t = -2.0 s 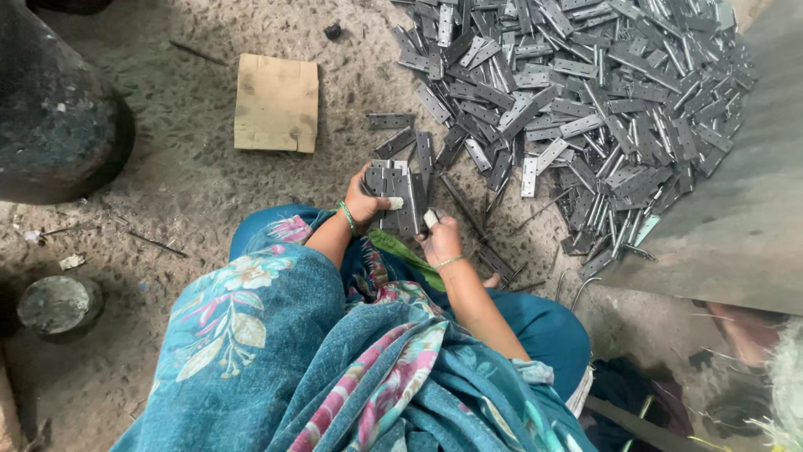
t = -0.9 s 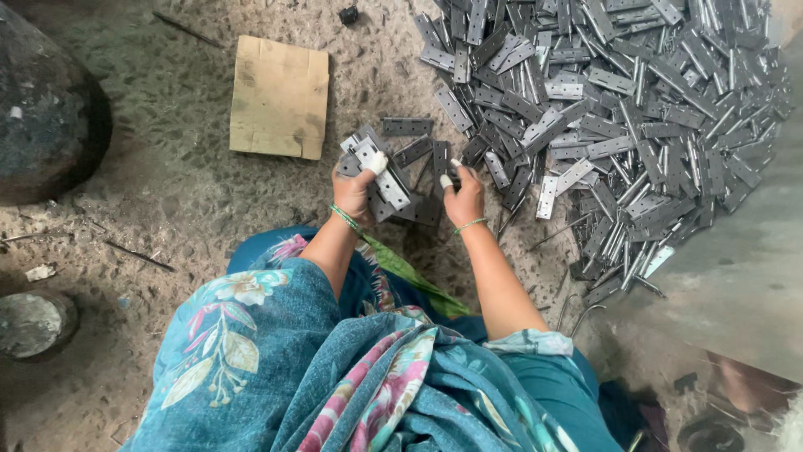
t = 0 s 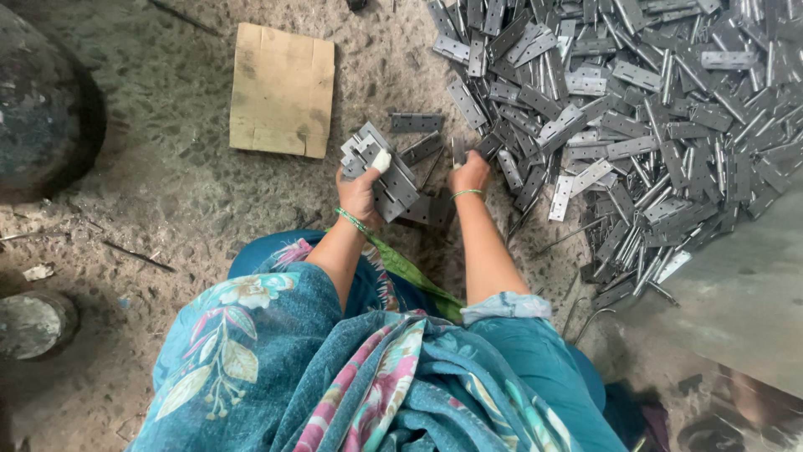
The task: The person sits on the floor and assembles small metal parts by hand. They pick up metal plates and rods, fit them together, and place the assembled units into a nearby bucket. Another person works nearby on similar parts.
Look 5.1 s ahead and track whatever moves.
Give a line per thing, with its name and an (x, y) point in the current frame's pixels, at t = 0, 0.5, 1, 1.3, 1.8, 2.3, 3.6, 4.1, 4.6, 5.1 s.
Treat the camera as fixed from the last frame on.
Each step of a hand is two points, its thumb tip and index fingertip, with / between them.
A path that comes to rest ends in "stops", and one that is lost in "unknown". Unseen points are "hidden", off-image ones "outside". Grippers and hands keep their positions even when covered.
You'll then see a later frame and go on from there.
stack of metal hinges: (378, 171) (377, 177) (369, 175) (373, 175) (371, 176) (378, 182) (390, 184) (352, 162) (362, 165) (362, 171)
steel hinge: (458, 152) (438, 218) (449, 215) (466, 202) (439, 216) (448, 215) (403, 192) hidden hidden hidden
steel hinge: (420, 148) (420, 148) (420, 148) (420, 148) (420, 148) (420, 148) (420, 148) (416, 154) (417, 167) (453, 201)
left hand: (382, 161)/(373, 150) (380, 171)/(367, 158) (374, 172)/(360, 156) (375, 173)/(361, 157) (377, 172)/(362, 156) (385, 184)/(356, 158) (383, 176)/(387, 157) (357, 154)/(347, 143) (373, 157)/(361, 147) (371, 169)/(356, 159)
right hand: (458, 161)/(464, 155) (439, 233)/(444, 214) (454, 221)/(459, 213) (463, 224)/(458, 218) (444, 229)/(441, 226) (450, 231)/(448, 229) (420, 232)/(420, 213) (432, 181)/(423, 154) (439, 172)/(423, 154) (449, 218)/(449, 204)

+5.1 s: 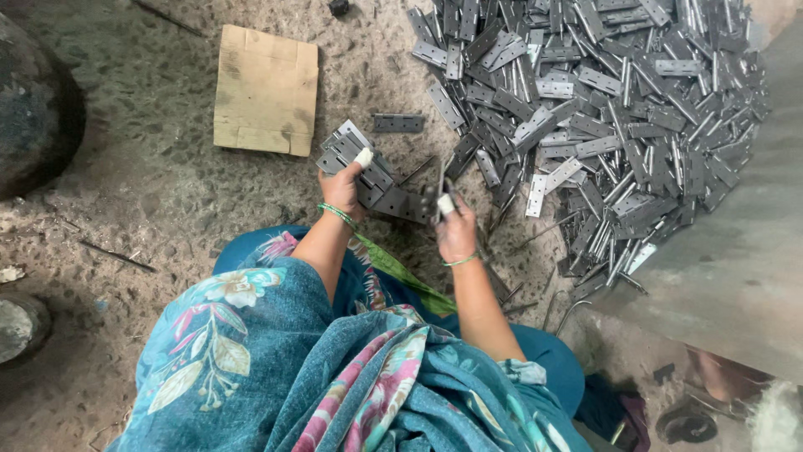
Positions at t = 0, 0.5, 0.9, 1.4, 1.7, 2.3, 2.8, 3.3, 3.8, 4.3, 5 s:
stack of metal hinges: (355, 161) (354, 166) (354, 170) (353, 167) (359, 176) (378, 180) (379, 182) (385, 190) (385, 180) (368, 162) (366, 161)
steel hinge: (442, 191) (411, 212) (430, 207) (422, 203) (400, 223) (400, 204) (398, 200) (415, 204) (430, 187) hidden hidden
steel hinge: (398, 123) (398, 123) (398, 123) (398, 123) (398, 123) (398, 123) (398, 123) (398, 123) (398, 123) (399, 122) (415, 139)
left hand: (364, 158)/(349, 149) (358, 164)/(345, 152) (360, 165)/(345, 156) (362, 169)/(347, 156) (371, 174)/(357, 157) (393, 196)/(375, 164) (395, 200)/(379, 161) (390, 205)/(383, 160) (381, 177)/(375, 158) (349, 153)/(370, 140) (342, 146)/(369, 138)
right hand: (438, 208)/(438, 195) (411, 236)/(422, 218) (434, 216)/(428, 219) (425, 223)/(424, 221) (421, 223)/(423, 217) (408, 218)/(411, 201) (411, 222)/(411, 204) (430, 214)/(423, 211) (440, 202)/(440, 194) (422, 145)/(423, 114) (417, 147)/(421, 128)

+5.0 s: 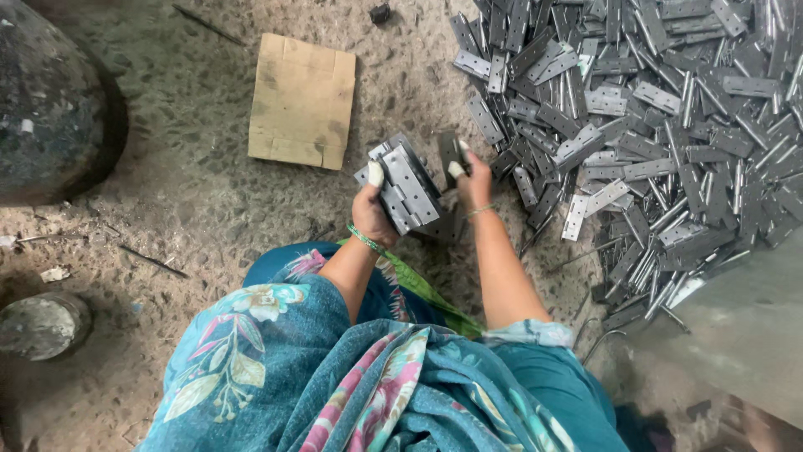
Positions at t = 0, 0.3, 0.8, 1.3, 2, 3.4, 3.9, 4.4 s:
stack of metal hinges: (401, 185) (402, 198) (393, 205) (397, 212) (412, 230) (411, 217) (452, 247) (451, 216)
steel hinge: (450, 156) (500, 190) (464, 219) (457, 239) (438, 246) (428, 246) hidden hidden
left hand: (378, 168)/(406, 161) (406, 201)/(405, 182) (393, 200)/(398, 193) (403, 203)/(405, 196) (427, 234)/(424, 219) (417, 215)/(414, 198) (456, 260)/(443, 236) (448, 237)/(441, 198)
right hand: (452, 164)/(457, 145) (491, 214)/(491, 204) (463, 235)/(460, 233) (466, 238)/(464, 239) (445, 258)/(450, 244) (413, 269)/(421, 251) (455, 278)/(458, 254) (453, 241)/(476, 214)

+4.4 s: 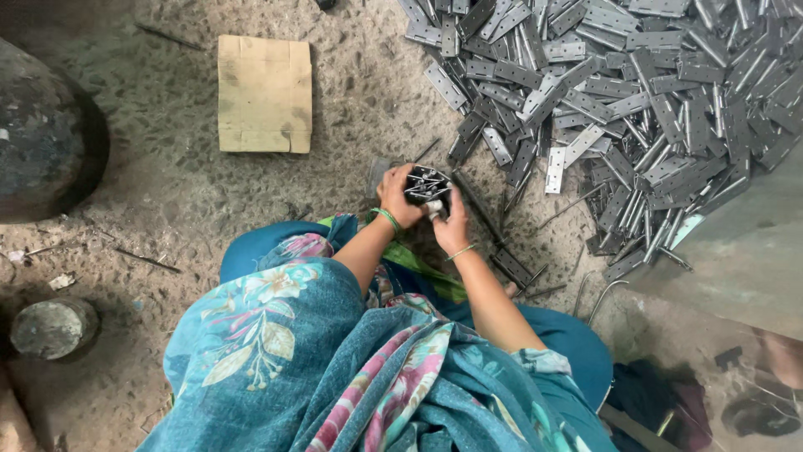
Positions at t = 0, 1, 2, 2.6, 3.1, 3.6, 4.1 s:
thick steel bolt: (477, 206) (470, 201) (437, 179) (412, 196) (423, 193) (422, 196) (457, 190)
right hand: (435, 214)/(451, 183) (480, 227)/(487, 216) (446, 228)/(447, 210) (435, 239)/(432, 221) (432, 223)/(434, 211) (435, 232)/(436, 217) (474, 218)/(482, 201)

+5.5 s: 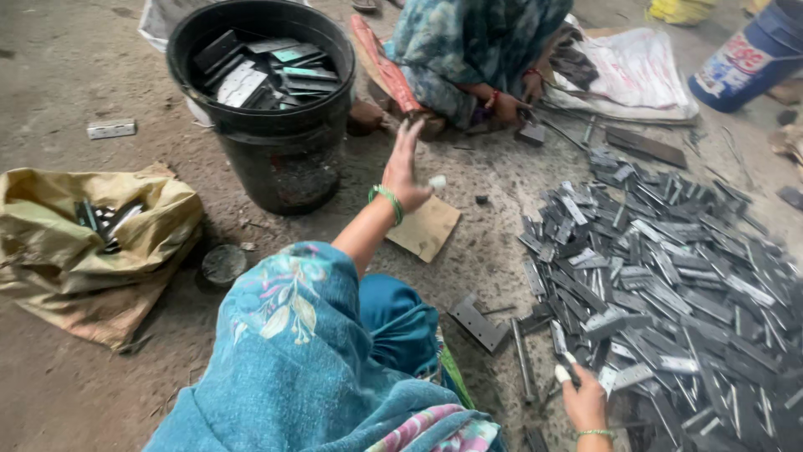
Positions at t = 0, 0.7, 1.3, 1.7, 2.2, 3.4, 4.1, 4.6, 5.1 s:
thin metal rod: (622, 411) (622, 411) (622, 411) (622, 411) (622, 411) (663, 375) (718, 451) outside outside
left hand: (442, 181)/(419, 121) (450, 332)/(464, 299) (447, 353)/(468, 320) (446, 388)/(460, 357) (459, 322)/(471, 303) (455, 300)/(462, 290) (450, 304)/(460, 293) stops
right hand: (560, 368)/(573, 355) (565, 388)/(571, 374) (545, 396)/(553, 383) (539, 394)/(545, 379) (535, 397)/(543, 391) (637, 379)/(664, 370) outside/(703, 446) outside/(707, 450) outside

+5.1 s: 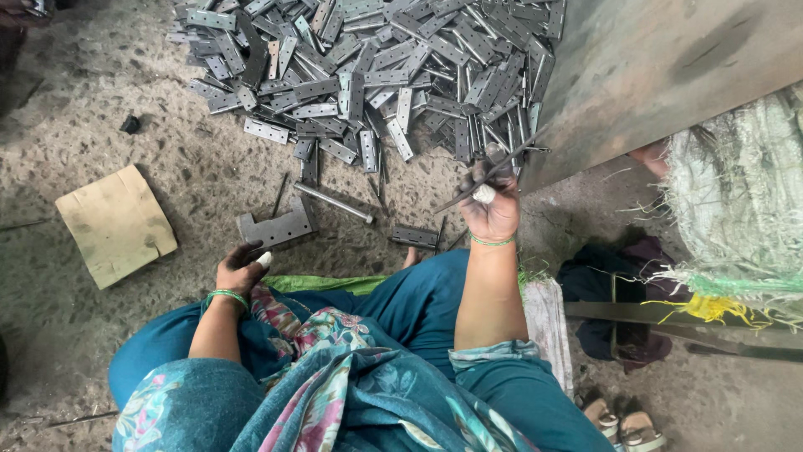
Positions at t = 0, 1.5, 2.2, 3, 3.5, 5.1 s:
left hand: (266, 260)/(260, 243) (267, 263)/(261, 245) (269, 261)/(266, 242) (269, 263)/(267, 241) (303, 249)/(288, 240) outside
right hand: (480, 192)/(493, 148) (472, 199)/(483, 160) (494, 177)/(496, 173) (510, 189)/(506, 180) (361, 186)/(354, 181) (361, 221)/(360, 210)

